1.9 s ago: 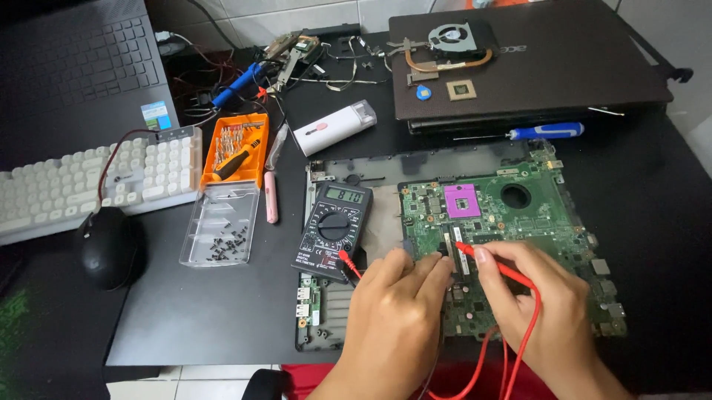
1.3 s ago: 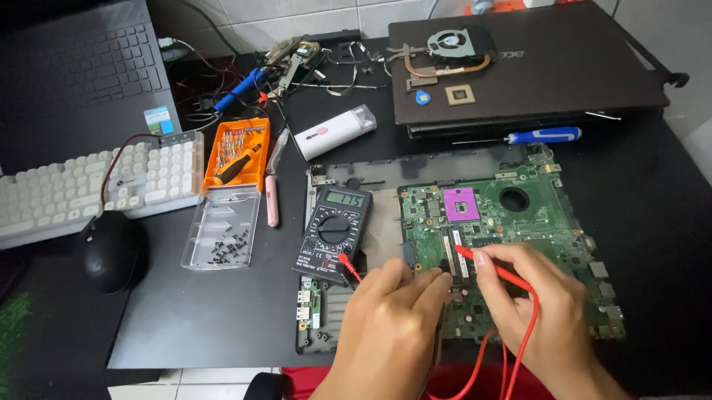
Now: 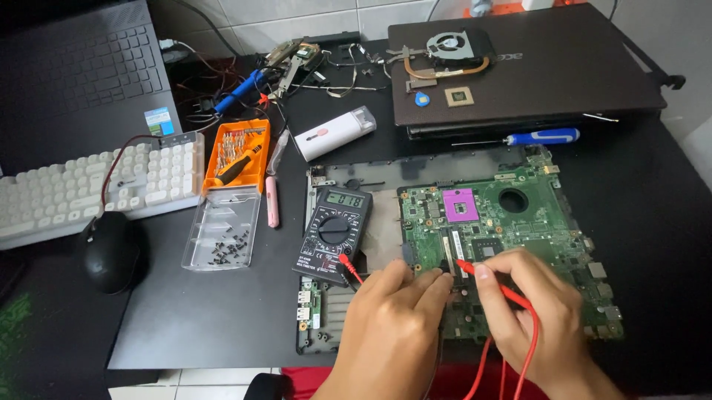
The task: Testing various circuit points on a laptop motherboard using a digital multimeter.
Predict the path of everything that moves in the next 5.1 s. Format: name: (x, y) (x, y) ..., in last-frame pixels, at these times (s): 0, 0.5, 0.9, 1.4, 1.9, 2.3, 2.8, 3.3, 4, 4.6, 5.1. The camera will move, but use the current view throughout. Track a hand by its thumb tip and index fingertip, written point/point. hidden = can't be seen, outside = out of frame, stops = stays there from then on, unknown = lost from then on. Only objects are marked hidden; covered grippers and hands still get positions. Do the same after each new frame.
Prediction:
red multimeter probe: (495, 286) (493, 289) (492, 289) (492, 289) (493, 288) (492, 289) (494, 289) (434, 337) (344, 324) stops
black multimeter probe: (444, 267) (444, 267) (444, 267) (445, 266) (444, 267) (445, 267) (447, 276) (244, 361) (238, 347) (250, 349) (253, 349)
left hand: (428, 289)/(444, 278) (432, 288)/(441, 289) (435, 287)/(443, 285) (434, 291)/(442, 290) (431, 290)/(440, 295) (435, 289)/(440, 299) (437, 297)/(444, 300) (252, 368)/(260, 349) (244, 345)/(258, 332) (256, 348)/(268, 333) (262, 345)/(273, 332)
right hand: (485, 269)/(483, 280) (484, 265)/(485, 280) (480, 261)/(482, 279) (482, 261)/(481, 278) (483, 261)/(482, 277) (481, 261)/(483, 279) (482, 261)/(486, 275) (420, 337)/(416, 329) (337, 317)/(330, 316) stops

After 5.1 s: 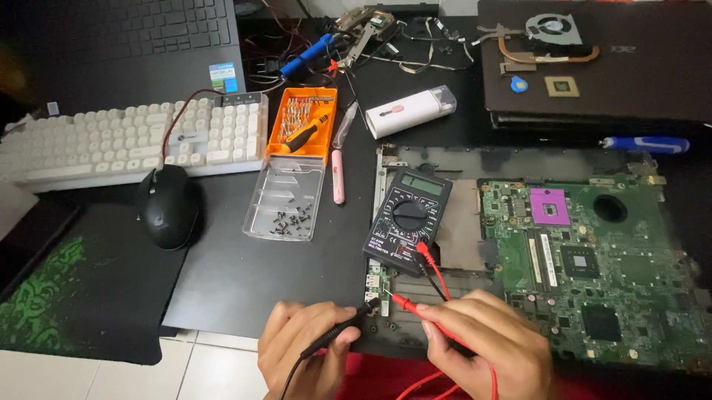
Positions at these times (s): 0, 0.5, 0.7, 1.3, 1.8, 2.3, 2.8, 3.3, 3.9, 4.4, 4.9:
red multimeter probe: (434, 322) (434, 321) (434, 321) (433, 321) (433, 318) (422, 316) (416, 324) stops
black multimeter probe: (335, 331) (319, 334) (317, 335) (324, 324) stops
left hand: (350, 329)/(351, 316) (331, 337)/(338, 320) (331, 340)/(336, 322) (334, 318)/(341, 309) (331, 323)/(336, 307) (333, 317)/(337, 307) stops
right hand: (427, 314)/(419, 313) (428, 314)/(419, 312) (428, 313)/(418, 313) (426, 315)/(418, 312) (424, 311)/(417, 309) (415, 304)/(408, 305) (411, 307)/(401, 314) (410, 310)/(399, 315) stops

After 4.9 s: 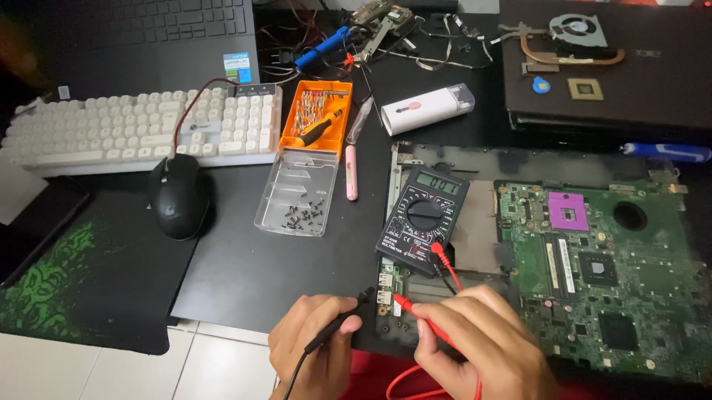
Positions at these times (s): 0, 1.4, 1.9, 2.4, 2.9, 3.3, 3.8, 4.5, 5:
left hand: (348, 315)/(350, 305) (344, 315)/(346, 302) (347, 316)/(349, 304) (358, 318)/(354, 302) (357, 317)/(357, 304) (362, 327)/(361, 306) stops

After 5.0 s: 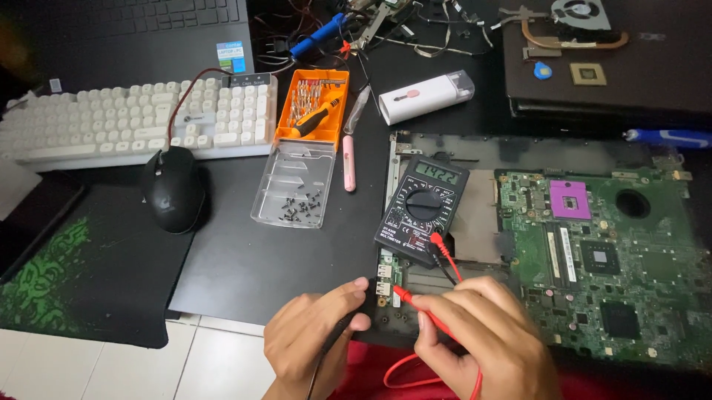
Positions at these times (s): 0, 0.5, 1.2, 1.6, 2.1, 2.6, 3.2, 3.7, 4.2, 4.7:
red multimeter probe: (429, 316) (430, 316) (431, 317) (432, 315) (432, 315) (438, 330) stops
black multimeter probe: (343, 321) (342, 322) (343, 322) (343, 324) (345, 325) (333, 335) (325, 329) (331, 327) stops
left hand: (360, 318)/(360, 295) (362, 317)/(360, 293) (366, 317)/(360, 295) (369, 317)/(363, 298) (368, 317)/(363, 298) (352, 337)/(352, 310) (345, 329)/(341, 308) (349, 329)/(347, 306) stops
right hand: (425, 304)/(417, 306) (425, 304)/(417, 306) (427, 304)/(418, 308) (428, 304)/(419, 308) (428, 304)/(418, 305) (430, 317)/(423, 320) (428, 318)/(423, 322) stops

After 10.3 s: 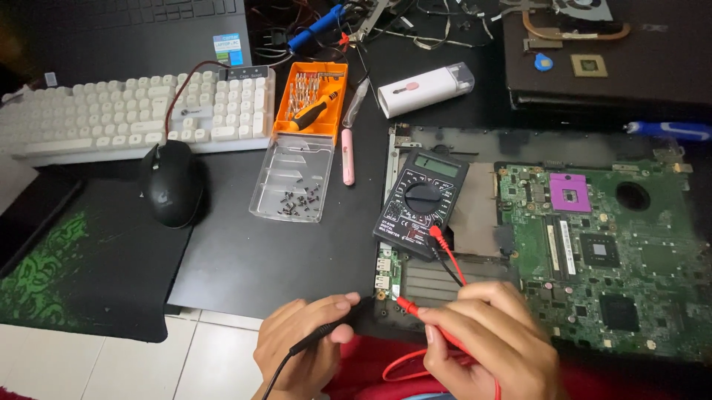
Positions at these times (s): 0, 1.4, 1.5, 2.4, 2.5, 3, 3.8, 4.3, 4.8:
red multimeter probe: (437, 327) (438, 321) (437, 321) (436, 321) (437, 321) (444, 314) stops
black multimeter probe: (328, 327) (332, 328) (333, 329) (333, 328) (333, 328) (329, 316) (346, 318) stops
left hand: (345, 333)/(343, 306) (351, 333)/(350, 304) (352, 333)/(351, 305) (353, 332)/(351, 306) (353, 333)/(351, 305) (350, 315)/(344, 288) (365, 318)/(360, 289) stops
right hand: (431, 316)/(422, 317) (432, 311)/(423, 309) (433, 311)/(421, 308) (433, 312)/(421, 310) (434, 312)/(421, 309) (437, 299)/(430, 303) stops

